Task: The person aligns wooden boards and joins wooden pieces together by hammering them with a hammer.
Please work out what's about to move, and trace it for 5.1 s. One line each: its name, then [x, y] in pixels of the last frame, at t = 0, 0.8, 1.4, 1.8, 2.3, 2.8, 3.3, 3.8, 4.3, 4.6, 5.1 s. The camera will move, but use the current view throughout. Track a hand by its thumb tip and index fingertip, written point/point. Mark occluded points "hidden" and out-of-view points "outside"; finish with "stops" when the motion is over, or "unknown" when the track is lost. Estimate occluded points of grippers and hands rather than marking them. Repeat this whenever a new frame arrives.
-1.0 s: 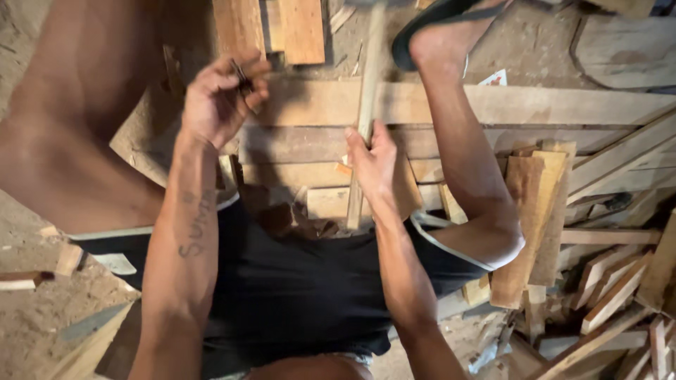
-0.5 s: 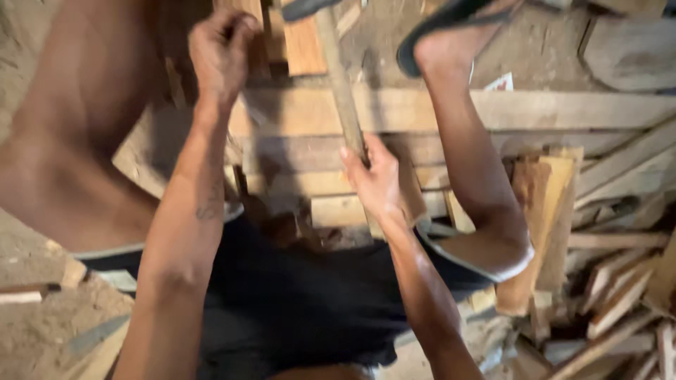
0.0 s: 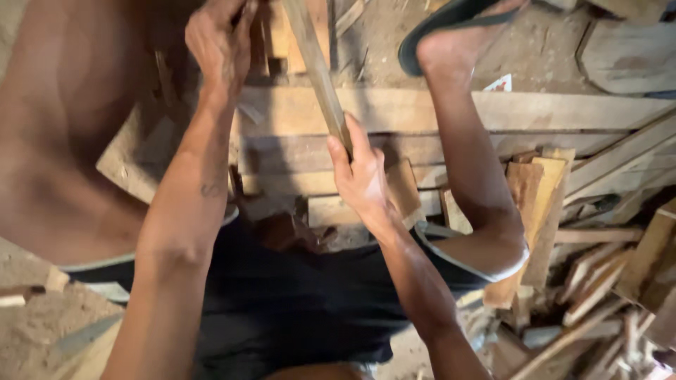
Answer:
wooden-handled hammer: [317, 69] [332, 55] [285, 81] [289, 75] [317, 106] [322, 110] [328, 106] [307, 99] [280, 59] [300, 54] [343, 23]
bunch of dark nails: hidden hidden hidden hidden [198, 82] [208, 70] [201, 38] [193, 17] hidden hidden hidden
left hand: [249, 4]/outside [221, 68]/[212, 56] [222, 71]/[212, 64] [212, 48]/[198, 40] [189, 58]/[199, 67] [207, 46]/[211, 44] [197, 6]/[193, 16] outside [199, 11]/[189, 1] [184, 34]/[185, 37] [191, 56]/[202, 55]
right hand: [331, 140]/[344, 113] [322, 125]/[342, 115] [310, 127]/[327, 124] [302, 129]/[321, 124] [321, 152]/[331, 150] [323, 157]/[329, 164] [328, 155]/[331, 165] [317, 150]/[328, 154] [300, 121]/[319, 117] [311, 118]/[331, 111] [314, 113]/[328, 100]

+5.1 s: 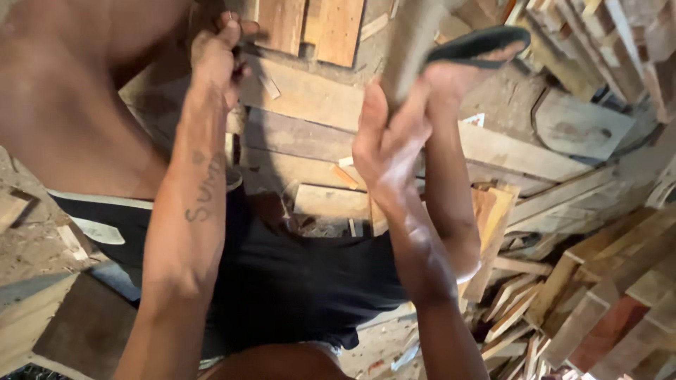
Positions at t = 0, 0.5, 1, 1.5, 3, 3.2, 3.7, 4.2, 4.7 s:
wooden-handled hammer: [410, 37] [488, 10] [328, 70] [330, 41] [345, 67] [337, 68] [398, 41] [535, 94] [373, 71]
bunch of dark nails: hidden [207, 23] [235, 7] hidden [253, 1] [258, 8] [221, 6] [225, 26] hidden
left hand: [235, 26]/[244, 30] [226, 14]/[220, 4] [251, 3]/outside [238, 7]/[235, 8] outside [270, 6]/outside [244, 11]/outside [240, 28]/[231, 19] [216, 12]/[207, 2]
right hand: [356, 110]/[373, 101] [357, 92]/[376, 85] [330, 127]/[345, 127] [334, 116]/[353, 110] [339, 127]/[352, 124] [338, 127]/[350, 126] [358, 121]/[374, 120] [349, 138]/[354, 134] [305, 119]/[322, 118]

